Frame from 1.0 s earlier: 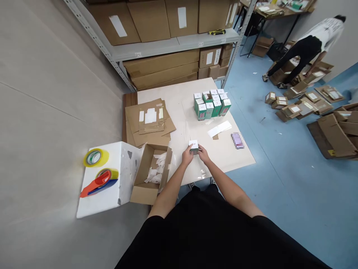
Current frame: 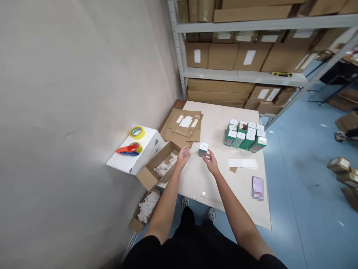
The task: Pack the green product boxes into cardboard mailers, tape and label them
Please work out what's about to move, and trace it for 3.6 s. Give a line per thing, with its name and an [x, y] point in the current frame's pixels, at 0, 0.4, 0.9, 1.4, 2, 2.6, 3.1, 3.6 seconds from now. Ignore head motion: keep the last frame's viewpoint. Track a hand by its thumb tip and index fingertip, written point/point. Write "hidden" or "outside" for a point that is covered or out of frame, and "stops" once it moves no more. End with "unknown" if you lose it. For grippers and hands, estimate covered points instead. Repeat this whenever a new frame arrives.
orange and blue tape dispenser: [130, 149] [130, 149] [128, 154] [128, 148] [189, 156] [239, 194] [248, 203] [248, 203]
left hand: [190, 153]/[188, 147] [158, 161]/[154, 154] [112, 175]/[110, 168] [101, 171]/[101, 166] [159, 150]/[159, 146] [202, 162]/[201, 157] [213, 161]/[212, 154] [188, 160]/[184, 152]
right hand: [203, 158]/[208, 150] [173, 161]/[173, 152] [134, 158]/[132, 152] [136, 153]/[135, 151] [192, 162]/[191, 160] [239, 201]/[237, 197] [237, 183]/[237, 177] [211, 162]/[211, 153]

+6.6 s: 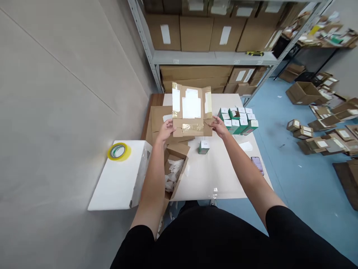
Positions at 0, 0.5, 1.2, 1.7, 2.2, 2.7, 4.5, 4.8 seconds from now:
small cardboard mailer with white labels: [192, 110] [233, 134] [230, 173] [234, 169] [229, 172] [220, 172] hidden [216, 169]
left hand: [177, 128]/[175, 120] [213, 151]/[212, 143] [221, 180]/[217, 173] unknown
right hand: [209, 125]/[211, 118] [243, 151]/[244, 142] [227, 191]/[225, 183] [246, 184]/[241, 180] [243, 178]/[240, 175] [230, 180]/[230, 169] [250, 181]/[250, 175] [251, 187]/[251, 184]

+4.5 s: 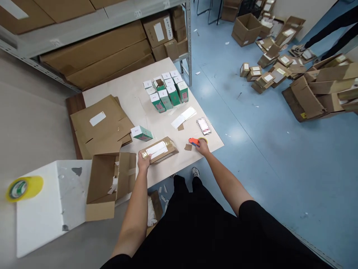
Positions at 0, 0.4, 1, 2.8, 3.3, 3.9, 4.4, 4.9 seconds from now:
orange and blue tape dispenser: [197, 142] [203, 145] [171, 144] [169, 155] [174, 154] [175, 154] [171, 154] [168, 157]
small cardboard mailer with white labels: hidden [159, 152] [162, 154] [165, 161] stops
right hand: [198, 146]/[198, 141] [202, 150]/[202, 147] [171, 151]/[172, 144] [170, 162]/[169, 154] [176, 161]/[174, 157] [177, 161]/[172, 157] [174, 157]/[172, 155] [168, 157]/[174, 154]

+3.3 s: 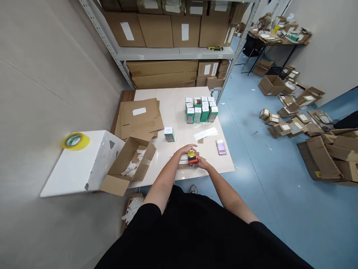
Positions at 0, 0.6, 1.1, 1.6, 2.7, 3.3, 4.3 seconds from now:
orange and blue tape dispenser: [193, 158] [194, 159] [192, 158] [187, 160] [185, 159] [185, 159] [209, 159]
left hand: [194, 151]/[197, 148] [192, 149]/[195, 146] [178, 147]/[178, 142] [171, 158]/[168, 154] [173, 159]/[172, 158] [177, 159]/[178, 161] [175, 158]/[176, 159]
right hand: [192, 166]/[191, 162] [194, 166]/[190, 161] [192, 161]/[191, 159] [187, 160]/[192, 159] [184, 158]/[189, 158] [185, 160]/[191, 158] [207, 159]/[213, 157]

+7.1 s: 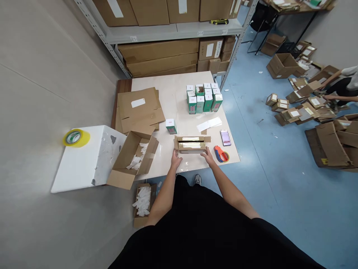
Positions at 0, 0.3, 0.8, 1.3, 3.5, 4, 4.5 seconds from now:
small cardboard mailer with white labels: [191, 145] [192, 145] [191, 146] [190, 147] [171, 180] [165, 175] [159, 178]
open cardboard box of packing paper: [134, 158] [134, 158] [134, 158] [134, 158] [133, 149] [132, 152] [126, 152]
left hand: [181, 157]/[175, 147] [181, 146]/[182, 141] [183, 152]/[183, 150] [185, 156]/[186, 156] [162, 196]/[164, 194] [157, 192]/[158, 191] [151, 196]/[153, 195]

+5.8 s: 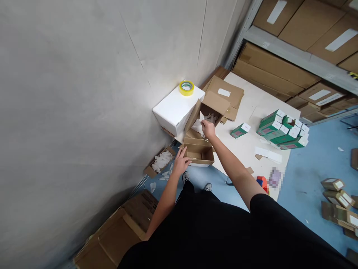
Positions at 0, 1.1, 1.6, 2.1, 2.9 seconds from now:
green and white product box: [241, 131] [241, 131] [241, 131] [235, 125] [243, 126]
small cardboard mailer with white labels: [199, 153] [249, 162] [244, 159] stops
wad of white packing paper: [199, 126] [248, 164] [247, 156] hidden hidden
left hand: [190, 161]/[191, 161] [241, 165]/[243, 164] [239, 146]/[241, 143] [239, 124]/[236, 119] [238, 120]/[236, 116]
right hand: [203, 124]/[200, 124] [267, 166]/[267, 159] [259, 140]/[257, 136] unknown

